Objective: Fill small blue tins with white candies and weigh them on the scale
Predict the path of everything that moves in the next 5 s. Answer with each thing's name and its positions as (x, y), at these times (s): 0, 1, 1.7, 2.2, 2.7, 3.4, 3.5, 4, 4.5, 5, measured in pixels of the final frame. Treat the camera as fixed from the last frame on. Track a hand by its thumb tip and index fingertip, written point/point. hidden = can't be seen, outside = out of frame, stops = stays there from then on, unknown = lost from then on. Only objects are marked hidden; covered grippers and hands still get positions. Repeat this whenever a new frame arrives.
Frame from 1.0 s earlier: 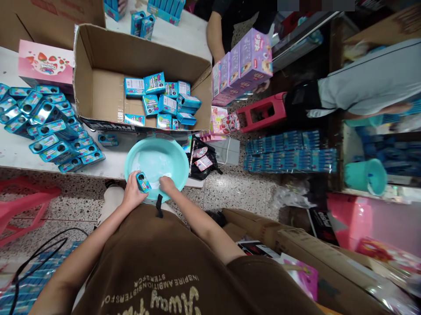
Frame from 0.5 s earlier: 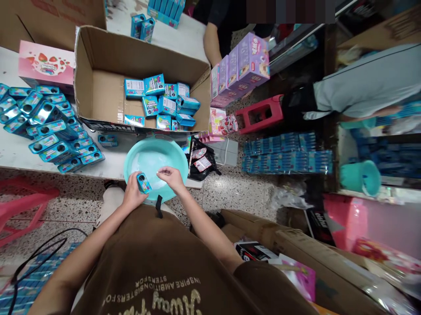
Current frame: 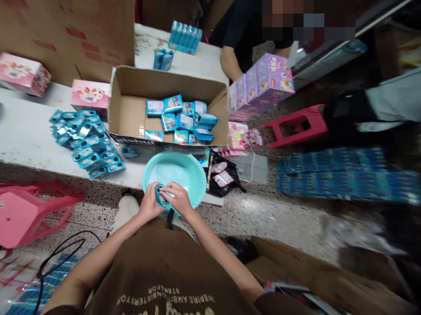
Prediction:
small blue tin: (160, 194) (102, 189) (64, 161) (75, 152) (67, 149) (70, 145) stops
left hand: (163, 204)/(162, 185) (93, 202)/(91, 172) (71, 160)/(50, 157) (75, 152)/(59, 148) (62, 147)/(47, 140) (59, 120)/(63, 117) (58, 119)/(62, 117) (63, 115)/(66, 110) (72, 113)/(74, 119) (55, 128)/(58, 123)
right hand: (162, 192)/(159, 191) (77, 179)/(92, 176) (93, 175)/(100, 178) (98, 180)/(105, 185) (92, 168)/(100, 174) (102, 168)/(106, 174) (102, 168)/(106, 174) (105, 165)/(107, 172) (106, 164)/(107, 169) (109, 167)/(109, 172)

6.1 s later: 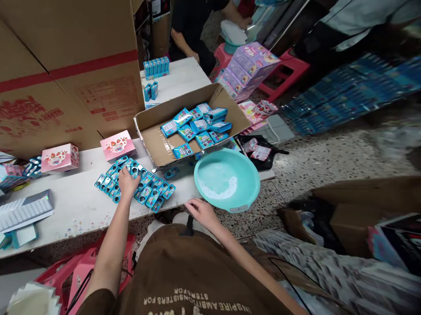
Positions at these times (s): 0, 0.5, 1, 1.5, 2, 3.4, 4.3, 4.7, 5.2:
small blue tin: hidden hidden hidden hidden hidden hidden (146, 197) (130, 228) (132, 213)
small blue tin: hidden hidden hidden hidden hidden hidden (151, 202) (137, 232) (137, 217)
left hand: (141, 174)/(126, 165) (121, 176)/(132, 167) (119, 180)/(117, 173) (138, 171)/(127, 168) (121, 185)/(110, 179) (156, 199)/(142, 178) (156, 205)/(142, 193) (144, 234)/(130, 225) (143, 221)/(131, 213)
right hand: (187, 204)/(186, 208) (202, 198)/(201, 203) (191, 212)/(190, 216) (185, 217)/(183, 220) (187, 214)/(186, 217) (182, 212)/(181, 216) (161, 187)/(154, 184) (156, 190)/(143, 184) (153, 189)/(144, 186)

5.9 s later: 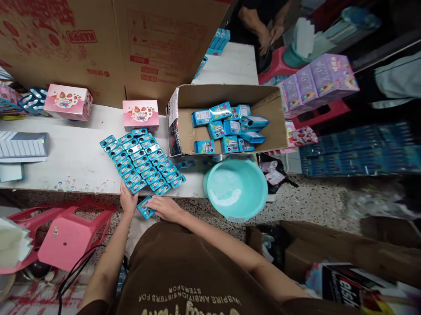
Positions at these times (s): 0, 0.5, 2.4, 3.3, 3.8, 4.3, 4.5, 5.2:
small blue tin: (146, 208) (144, 194) hidden hidden hidden hidden hidden hidden
left hand: (137, 191)/(122, 180) (141, 202)/(133, 190) (112, 132)/(112, 134) (109, 144)/(108, 139) (115, 157)/(114, 145) (122, 164)/(122, 152) (124, 162)/(122, 151) (125, 172)/(137, 172)
right hand: (154, 212)/(146, 206) (147, 194)/(142, 191) unknown

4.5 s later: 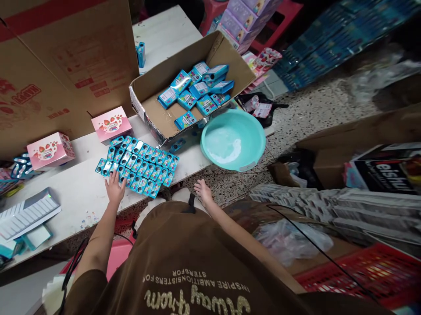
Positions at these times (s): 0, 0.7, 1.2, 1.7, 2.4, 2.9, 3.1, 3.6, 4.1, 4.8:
left hand: (125, 180)/(118, 171) (131, 186)/(141, 181) (151, 187)/(143, 184) (159, 188)/(170, 179) (156, 177)/(153, 166) (147, 170)/(138, 161) (143, 167)/(131, 159) (131, 159)/(117, 154) (130, 157)/(117, 153) (132, 148)/(123, 139)
right hand: (202, 180)/(196, 180) (202, 184)/(198, 185) (201, 185)/(198, 187) (202, 184)/(199, 186) (202, 181)/(199, 183) (200, 175)/(198, 177) (200, 173)/(198, 176) (202, 174)/(199, 178) (205, 179)/(202, 182) (208, 182)/(204, 187)

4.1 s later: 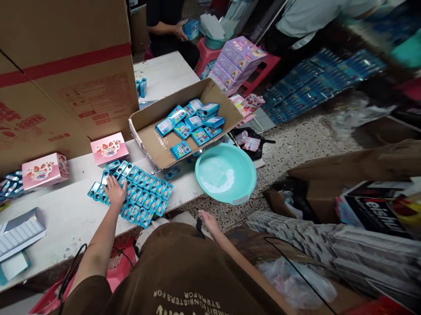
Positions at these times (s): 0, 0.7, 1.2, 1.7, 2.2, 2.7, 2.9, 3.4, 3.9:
left hand: (126, 181)/(113, 176) (129, 173)/(121, 163) (129, 175)/(121, 165) (137, 181)/(131, 170) (152, 190)/(148, 176) (152, 190)/(148, 176) (154, 192)/(152, 178) (162, 194)/(159, 179) (175, 197)/(171, 182)

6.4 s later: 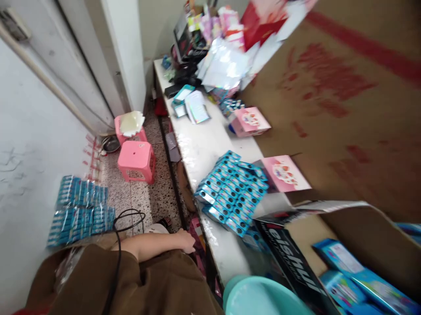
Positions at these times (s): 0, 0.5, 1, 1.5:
turquoise plastic basin: (266, 303) outside outside outside
left hand: (195, 251)/(192, 245) (203, 241)/(201, 236) (293, 296)/(289, 279) outside

